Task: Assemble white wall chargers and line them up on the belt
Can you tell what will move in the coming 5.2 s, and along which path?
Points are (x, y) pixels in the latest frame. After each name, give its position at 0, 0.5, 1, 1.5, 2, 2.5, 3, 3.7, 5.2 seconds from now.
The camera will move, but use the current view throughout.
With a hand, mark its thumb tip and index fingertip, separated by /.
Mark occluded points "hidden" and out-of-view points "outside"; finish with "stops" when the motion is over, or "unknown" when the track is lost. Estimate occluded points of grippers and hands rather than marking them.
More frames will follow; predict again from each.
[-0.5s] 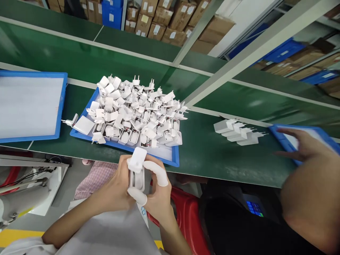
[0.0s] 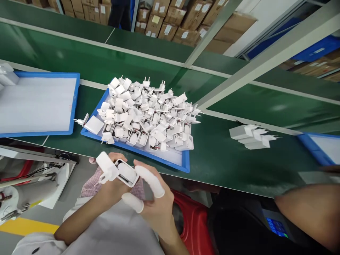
white wall charger: (122, 172) (121, 176) (120, 180) (121, 183) (122, 177) (123, 168) (134, 181) (127, 175) (118, 158)
left hand: (133, 171)/(121, 161) (133, 173)/(127, 164) (132, 175)/(128, 169) unknown
right hand: (123, 189)/(134, 165) (130, 179)/(126, 171) (130, 181)/(124, 172) (128, 185)/(121, 171) (130, 179)/(130, 170) (130, 171)/(132, 164) (135, 169)/(137, 153) (145, 175)/(138, 176) (121, 162)/(116, 153)

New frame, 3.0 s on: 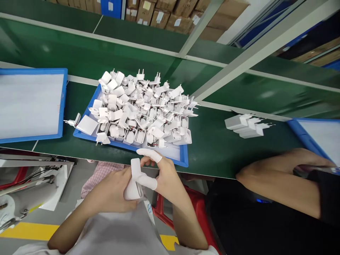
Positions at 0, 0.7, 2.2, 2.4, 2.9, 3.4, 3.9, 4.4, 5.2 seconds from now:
white wall charger: (134, 183) (125, 179) (116, 159) (115, 159) (118, 160) (122, 165) (128, 190) (122, 180) (122, 184)
left hand: (130, 195)/(140, 178) (130, 191)/(130, 163) (111, 155)/(116, 155) (115, 154)/(117, 156) (114, 157)/(118, 155) (120, 172)/(119, 154) (124, 197)/(134, 178) (126, 185)/(120, 172) (126, 188)/(119, 175)
right hand: (133, 171)/(135, 153) (144, 179)/(137, 181) (119, 163)/(113, 154) (121, 162)/(115, 160) (119, 162)/(119, 151) (118, 167)/(120, 156) (142, 170)/(137, 173) (124, 192)/(140, 157) (131, 196)/(122, 186)

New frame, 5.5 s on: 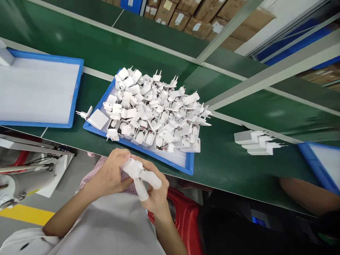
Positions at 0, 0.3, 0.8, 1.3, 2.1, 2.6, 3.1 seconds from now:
white wall charger: (133, 169) (128, 154) (128, 154) (127, 159) (124, 158) (133, 178) outside
left hand: (132, 170)/(132, 155) (125, 160)/(128, 143) (125, 147)/(127, 151) (125, 147)/(129, 154) (122, 150)/(126, 154) (128, 177)/(123, 152) outside/(184, 251)
right hand: (137, 175)/(130, 164) (130, 157)/(125, 150) (134, 159)/(130, 152) (133, 156)/(133, 157) (125, 162)/(122, 154) (137, 168)/(132, 169) (165, 225)/(139, 210)

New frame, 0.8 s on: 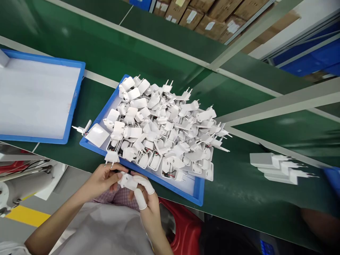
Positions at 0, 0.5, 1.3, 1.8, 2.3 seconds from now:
white wall charger: (128, 181) (126, 186) (122, 189) (132, 230) hidden
left hand: (124, 174)/(127, 174) (124, 175)/(128, 179) (121, 178)/(126, 179) (126, 214)/(122, 183) unknown
right hand: (134, 188)/(130, 178) (134, 184)/(133, 184) (124, 188)/(121, 178) (137, 213)/(132, 207) outside

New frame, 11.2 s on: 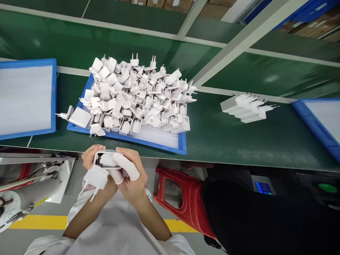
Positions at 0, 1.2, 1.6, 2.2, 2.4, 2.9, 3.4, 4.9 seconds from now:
white wall charger: (105, 165) (105, 159) (108, 158) (126, 162) (132, 163) (126, 170) (129, 174) (128, 170)
right hand: (113, 166)/(114, 157) (110, 160)/(113, 147) (113, 162)/(119, 146) (111, 167)/(131, 158) (130, 165)/(150, 149) (133, 174)/(128, 166) (142, 181)/(129, 181) (137, 177)/(128, 171)

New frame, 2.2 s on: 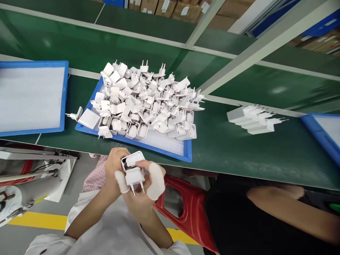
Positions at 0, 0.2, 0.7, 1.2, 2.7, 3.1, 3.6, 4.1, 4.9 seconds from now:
white wall charger: (133, 166) (139, 168) (132, 174) (135, 179) (135, 175) (134, 176) (122, 157) (120, 155) (119, 155)
left hand: (128, 158)/(127, 159) (136, 168)/(134, 165) (143, 188)/(134, 170) (148, 193)/(140, 175) (142, 183)/(135, 171) (140, 182)/(136, 172) (121, 162)/(126, 153) (114, 150)/(120, 150) (115, 150)/(121, 150)
right hand: (119, 171)/(140, 163) (137, 170)/(159, 156) (140, 179)/(137, 171) (149, 187)/(138, 186) (144, 183)/(137, 176) (147, 183)/(134, 173) (124, 161)/(120, 150) (127, 154)/(127, 150) (123, 149)/(125, 150)

